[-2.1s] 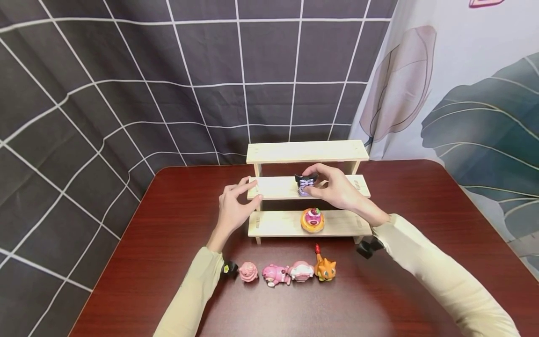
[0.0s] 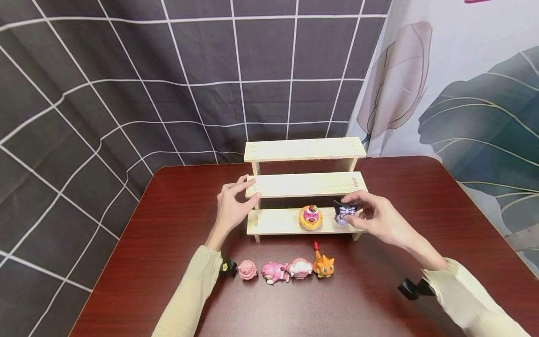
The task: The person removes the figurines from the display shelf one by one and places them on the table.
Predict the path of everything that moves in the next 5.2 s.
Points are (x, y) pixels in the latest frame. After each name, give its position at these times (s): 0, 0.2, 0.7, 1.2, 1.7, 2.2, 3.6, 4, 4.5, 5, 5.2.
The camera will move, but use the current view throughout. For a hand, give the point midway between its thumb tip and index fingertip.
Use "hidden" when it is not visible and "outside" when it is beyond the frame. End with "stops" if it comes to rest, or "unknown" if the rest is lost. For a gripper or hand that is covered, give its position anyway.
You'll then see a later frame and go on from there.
black and purple figurine: (344, 212) (347, 218) (348, 228) (347, 237) (347, 244) (347, 248) (344, 260) stops
right hand: (347, 213) (350, 219) (352, 229) (351, 238) (350, 245) (349, 250) (348, 263) (347, 264) (346, 265) (345, 263) (345, 253)

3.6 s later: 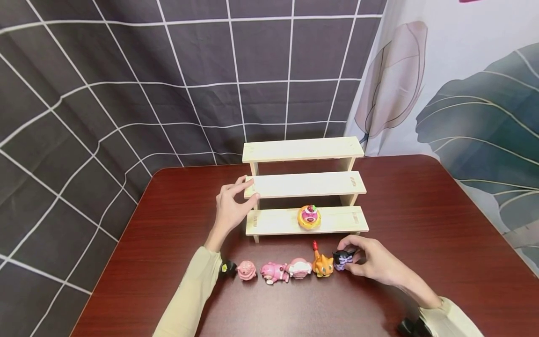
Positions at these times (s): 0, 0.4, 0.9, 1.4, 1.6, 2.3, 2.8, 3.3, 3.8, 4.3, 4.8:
right hand: (347, 262) (346, 263) (345, 264) (344, 262) (344, 252) (332, 222) (320, 215) (314, 215) (313, 216) (313, 217) (317, 218)

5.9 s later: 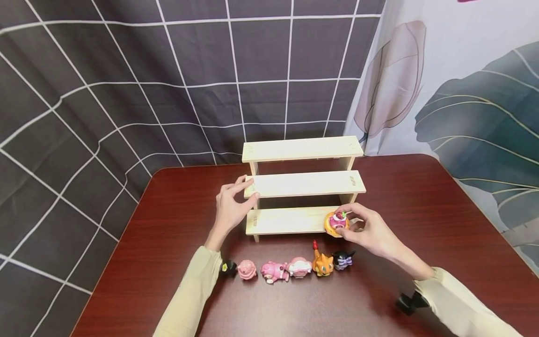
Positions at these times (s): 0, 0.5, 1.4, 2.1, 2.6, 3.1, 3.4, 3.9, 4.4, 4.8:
pink bear tart figurine with orange crust: (337, 224) (349, 230) (363, 239) (371, 246) (368, 252) stops
right hand: (341, 224) (352, 230) (368, 241) (376, 248) (374, 254) (371, 256) stops

